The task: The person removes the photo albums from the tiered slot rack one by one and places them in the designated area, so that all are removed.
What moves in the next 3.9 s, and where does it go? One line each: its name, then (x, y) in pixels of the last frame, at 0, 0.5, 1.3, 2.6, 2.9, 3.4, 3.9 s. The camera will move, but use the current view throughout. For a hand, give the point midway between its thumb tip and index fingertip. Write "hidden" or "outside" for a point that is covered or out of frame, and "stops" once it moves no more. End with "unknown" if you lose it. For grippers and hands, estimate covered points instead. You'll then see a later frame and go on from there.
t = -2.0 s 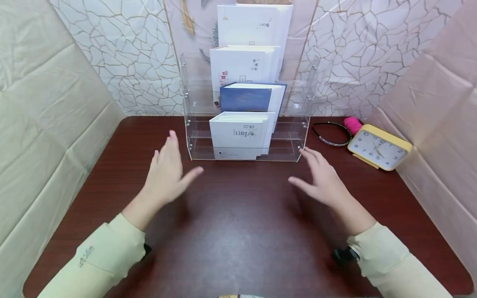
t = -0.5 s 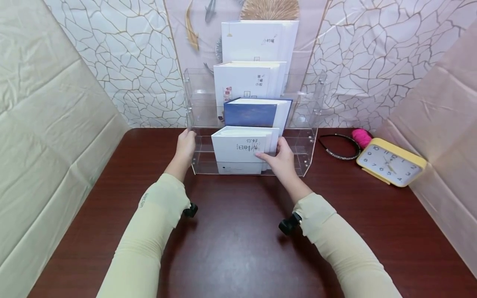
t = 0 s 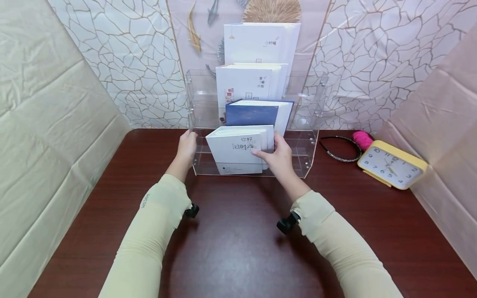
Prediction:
white photo album with gray lettering: (238, 151) (233, 151) (232, 150) (246, 142) (248, 141) (260, 138) (290, 143)
right hand: (263, 145) (256, 142) (258, 142) (273, 134) (275, 132) (286, 130) (317, 133)

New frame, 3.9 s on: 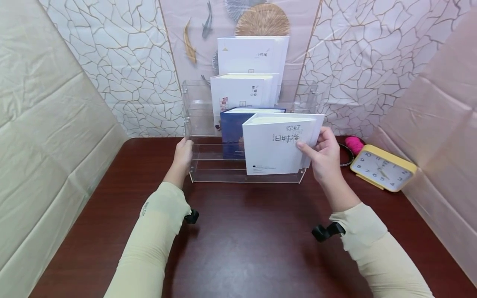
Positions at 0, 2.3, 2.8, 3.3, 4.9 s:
white photo album with gray lettering: (280, 146) (346, 194) (345, 193) (344, 192) hidden
right hand: (307, 138) (364, 199) unknown

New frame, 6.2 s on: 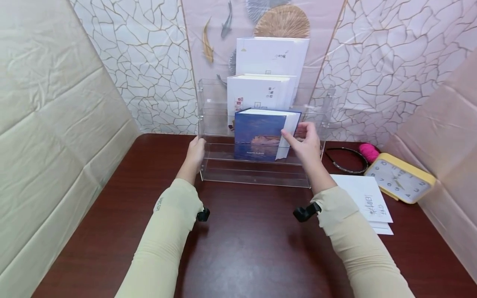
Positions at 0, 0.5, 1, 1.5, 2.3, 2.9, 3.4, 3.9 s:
blue photo album with coastal cover: (265, 135) (264, 135) (261, 135) (244, 128) (256, 122) (273, 116) (281, 115) (309, 115)
right hand: (295, 129) (287, 133) (282, 129) (268, 121) (280, 115) (297, 111) (305, 112) (336, 120)

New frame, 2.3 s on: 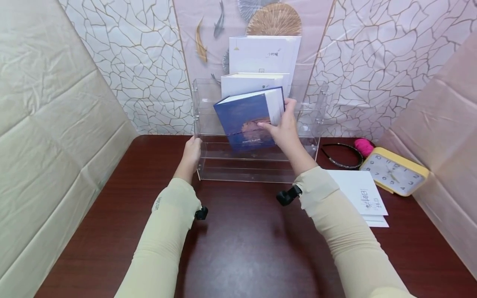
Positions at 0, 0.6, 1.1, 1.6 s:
blue photo album with coastal cover: (251, 121) (268, 114) (275, 113) (302, 112)
right hand: (274, 113) (291, 108) (299, 109) (328, 117)

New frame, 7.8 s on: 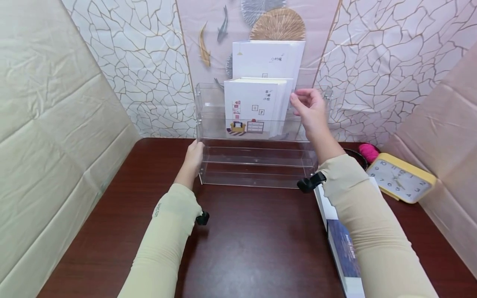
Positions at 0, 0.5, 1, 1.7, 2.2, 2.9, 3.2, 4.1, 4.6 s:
white photo album with yellow armchair illustration: (256, 108) (257, 109) (257, 109) (247, 103) (244, 101) (259, 87) (271, 82) (307, 149) (288, 220)
right hand: (297, 95) (288, 100) (282, 108) (274, 96) (269, 91) (286, 78) (299, 74) (337, 149) (319, 204)

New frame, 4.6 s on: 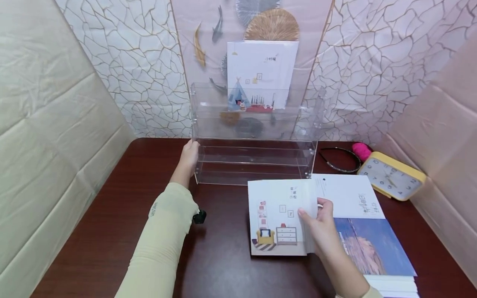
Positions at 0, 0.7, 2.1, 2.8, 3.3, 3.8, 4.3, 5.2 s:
white photo album with teepee illustration: (261, 76) (261, 76) (261, 76) (261, 76) (261, 76) (261, 76) (262, 77) (247, 67)
right hand: (313, 202) (307, 205) (307, 213) (296, 206) (287, 147) (297, 75) (286, 69) (270, 58)

